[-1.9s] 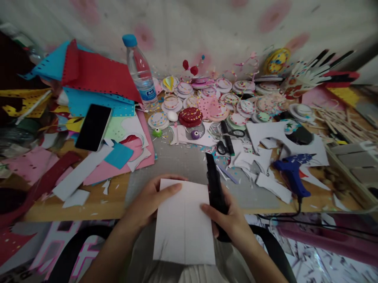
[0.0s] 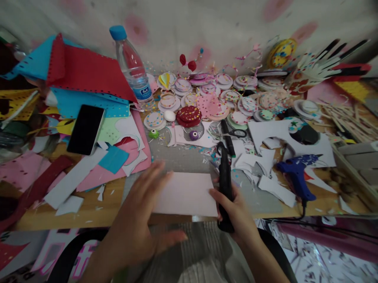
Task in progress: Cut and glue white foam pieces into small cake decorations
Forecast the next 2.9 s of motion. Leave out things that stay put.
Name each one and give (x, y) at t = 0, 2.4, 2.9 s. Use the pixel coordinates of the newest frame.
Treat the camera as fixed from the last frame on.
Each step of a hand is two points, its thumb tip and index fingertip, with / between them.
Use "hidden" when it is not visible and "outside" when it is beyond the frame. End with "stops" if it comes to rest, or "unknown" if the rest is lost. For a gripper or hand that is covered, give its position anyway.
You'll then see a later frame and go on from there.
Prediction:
white foam square: (184, 194) (173, 199) (173, 199)
black utility knife: (225, 189) (218, 228) (217, 227)
left hand: (180, 219)/(170, 174) (168, 211)/(184, 196) (168, 208)/(185, 196)
right hand: (208, 186)/(214, 182) (213, 242)/(209, 228) (215, 243)/(210, 228)

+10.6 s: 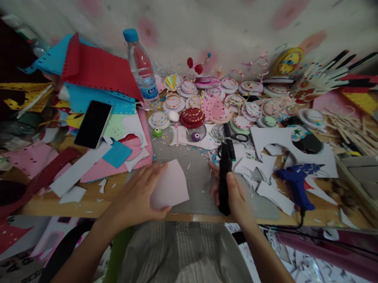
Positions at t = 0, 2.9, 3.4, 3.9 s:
white foam square: (169, 186) (175, 194) (170, 192) (165, 191)
black utility knife: (225, 179) (204, 213) (202, 211) (213, 215)
left hand: (164, 202)/(167, 166) (160, 208)/(180, 189) unknown
right hand: (226, 173)/(212, 172) (199, 215)/(194, 211) (196, 209)/(191, 215) (207, 199)/(205, 216)

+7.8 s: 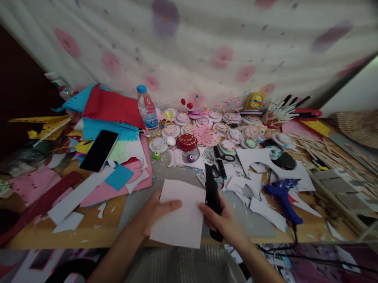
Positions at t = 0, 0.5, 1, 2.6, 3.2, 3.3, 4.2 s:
white foam square: (179, 213) (188, 212) (171, 206) (170, 215) (172, 211) (171, 210) (171, 200)
black utility knife: (213, 203) (211, 204) (216, 221) (196, 242) (193, 231) (192, 227) (189, 224)
left hand: (184, 202)/(179, 196) (191, 237)/(187, 190) (162, 207)/(170, 211) (154, 217)/(166, 219) (155, 211)/(165, 217) (156, 210)/(164, 217) (166, 202)/(160, 210)
right hand: (199, 202)/(202, 195) (199, 198)/(202, 196) (208, 216)/(206, 218) (192, 247)/(188, 242) (191, 234)/(188, 231) (191, 231)/(188, 232) (189, 229)/(188, 229)

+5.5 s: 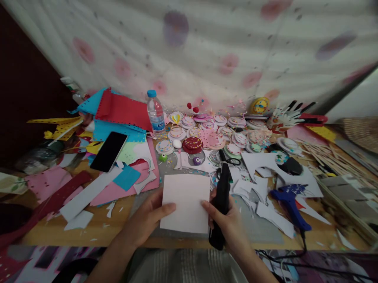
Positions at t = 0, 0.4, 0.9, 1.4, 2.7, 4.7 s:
white foam square: (185, 203) (181, 198) (172, 198) (188, 195) (186, 194) (176, 193)
black utility knife: (221, 206) (214, 200) (208, 203) (232, 206) (227, 189) (230, 207)
left hand: (177, 202)/(180, 188) (170, 201)/(175, 185) (161, 200)/(179, 193) (182, 214)/(189, 177) (180, 215)/(183, 185) (181, 215)/(177, 169)
right hand: (203, 200)/(212, 198) (198, 195)/(206, 192) (197, 197)/(197, 193) (220, 206)/(221, 205) (217, 189)/(216, 188) (224, 202)/(222, 207)

